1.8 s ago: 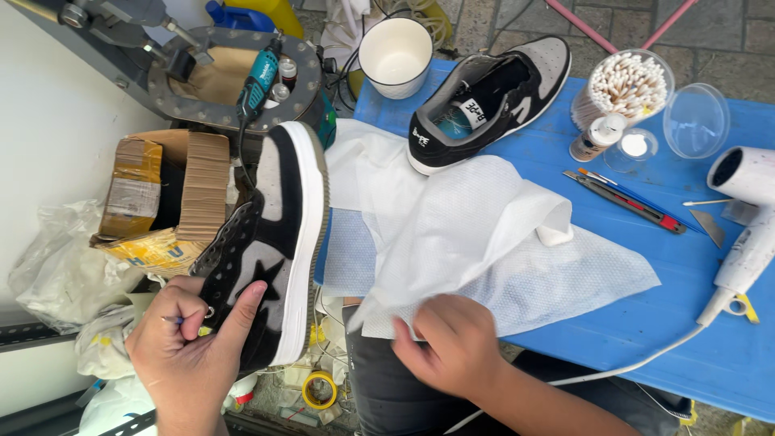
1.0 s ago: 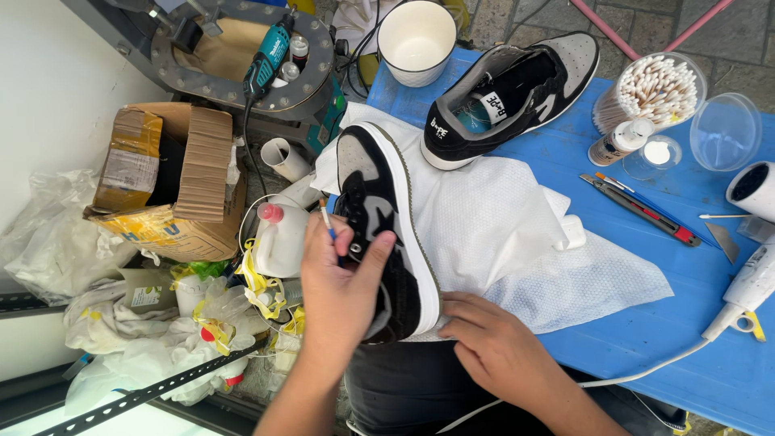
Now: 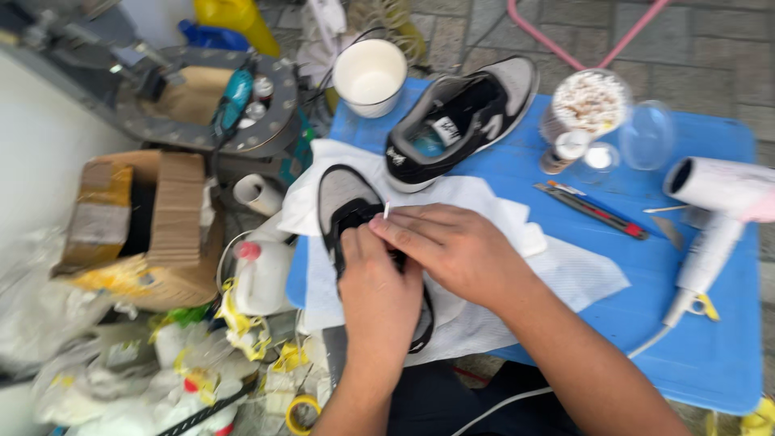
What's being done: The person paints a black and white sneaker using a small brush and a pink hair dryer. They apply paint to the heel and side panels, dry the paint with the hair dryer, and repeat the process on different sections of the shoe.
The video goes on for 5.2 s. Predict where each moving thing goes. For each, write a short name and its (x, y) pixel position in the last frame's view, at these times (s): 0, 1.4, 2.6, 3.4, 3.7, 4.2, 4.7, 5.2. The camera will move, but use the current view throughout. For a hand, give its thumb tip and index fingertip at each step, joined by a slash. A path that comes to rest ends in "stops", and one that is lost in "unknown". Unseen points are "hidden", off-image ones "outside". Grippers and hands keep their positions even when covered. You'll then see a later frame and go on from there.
black and grey sneaker with white sole: (369, 248) (397, 256) (372, 276) (356, 264) stops
thin blue paintbrush: (385, 218) (715, 157) (572, 199) (464, 249) (457, 254) stops
left hand: (412, 246)/(385, 232) (420, 277)/(407, 262) (371, 298)/(370, 280) (353, 294)/(362, 287) (356, 293)/(364, 285) (357, 290)/(365, 284) (359, 285)/(367, 283) unknown
right hand: (405, 250)/(375, 220) (665, 160)/(659, 166) (516, 230)/(501, 225) (412, 256)/(403, 251) (404, 256)/(395, 252) stops

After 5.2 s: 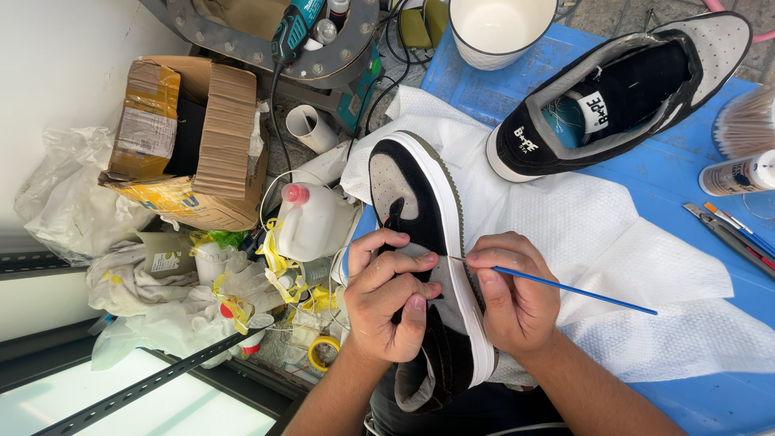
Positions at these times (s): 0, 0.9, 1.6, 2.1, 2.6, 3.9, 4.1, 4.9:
black and grey sneaker with white sole: (429, 263) (428, 263) (440, 279) (450, 267) (452, 267) (427, 265) stops
thin blue paintbrush: (555, 285) (549, 286) outside outside outside (578, 266) (573, 273) (558, 272)
right hand: (485, 266)/(473, 257) (482, 268)/(470, 262) outside outside outside (506, 267)/(489, 257) (501, 267)/(485, 259) (493, 266)/(477, 260)

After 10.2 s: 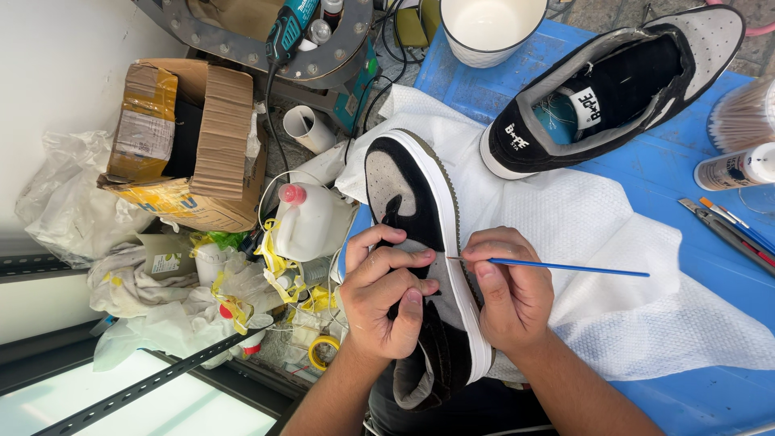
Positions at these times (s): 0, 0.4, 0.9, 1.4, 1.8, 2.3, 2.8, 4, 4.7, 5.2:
black and grey sneaker with white sole: (426, 262) (426, 262) (424, 260) (423, 260) (423, 261) (424, 272) (433, 282) (475, 286) (492, 283) (492, 283)
thin blue paintbrush: (549, 265) (548, 268) (546, 263) (548, 265) (562, 271) (628, 287) (625, 387) (663, 435) (549, 346) (405, 257)
left hand: (421, 293)/(430, 285) (421, 292)/(430, 285) (421, 292)/(429, 284) (420, 291)/(427, 284) (418, 292)/(427, 284) (415, 298)/(425, 289) (417, 306)/(413, 298) (516, 279)/(505, 273) (536, 358)/(540, 361) (452, 279)/(425, 269)
right hand: (483, 260)/(468, 253) (482, 259)/(468, 251) (482, 263)/(467, 257) (483, 262)/(467, 256) (490, 266)/(476, 261) (541, 303)/(524, 292) (554, 356)/(551, 347) (608, 372)/(608, 359) outside outside

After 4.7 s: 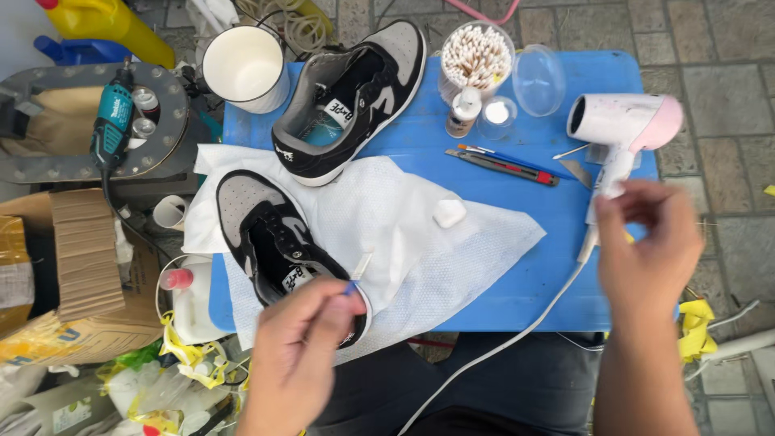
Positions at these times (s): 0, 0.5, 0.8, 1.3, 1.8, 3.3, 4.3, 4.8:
thin blue paintbrush: (352, 286) (213, 258) (256, 225) (261, 224) (265, 235) (236, 256) stops
pink and white hair dryer: (624, 136) (636, 143) (620, 218) (381, 182) (397, 202) (391, 218) stops
left hand: (343, 298)/(352, 301) (263, 263)/(234, 262) (324, 236)/(258, 236) (310, 249)/(267, 238) (308, 258)/(273, 232) (293, 275)/(250, 229) stops
right hand: (582, 214)/(614, 195) (632, 207)/(641, 205) (609, 230)/(619, 202) (412, 240)/(423, 195) (406, 260)/(396, 219) (410, 269)/(399, 229) (403, 262)/(394, 230) (402, 262)/(394, 232)

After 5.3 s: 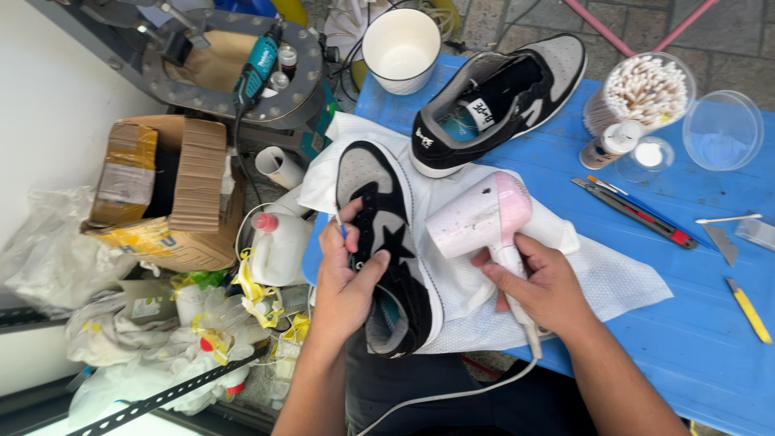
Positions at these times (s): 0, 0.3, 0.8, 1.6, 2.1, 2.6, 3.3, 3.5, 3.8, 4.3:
black and grey sneaker with white sole: (387, 246) (386, 242) (386, 242) (398, 236) (412, 251) (410, 246) (415, 220) (470, 206) (665, 188) outside
thin blue paintbrush: (341, 228) (357, 219) (368, 214) (362, 238) (373, 221) (352, 219) (294, 234) (353, 234) (598, 231) (533, 209)
pink and white hair dryer: (487, 224) (506, 231) (530, 231) (610, 260) (704, 312) (566, 259) (585, 266) stops
left hand: (388, 257)/(360, 205) (406, 247)/(370, 230) (424, 245)/(374, 223) (401, 261)/(364, 258) (400, 250)/(377, 230) (380, 239)/(358, 241) (357, 248)/(325, 261) (426, 245)/(394, 255) (674, 243)/(624, 238) (576, 236)/(567, 205)
right hand: (487, 272)/(482, 250) (508, 287)/(497, 266) (528, 291)/(519, 261) (624, 324)/(637, 281) (703, 375)/(730, 339) (580, 323)/(602, 283) (492, 380)/(529, 325) (519, 340)/(587, 279) (652, 317)/(760, 313) outside

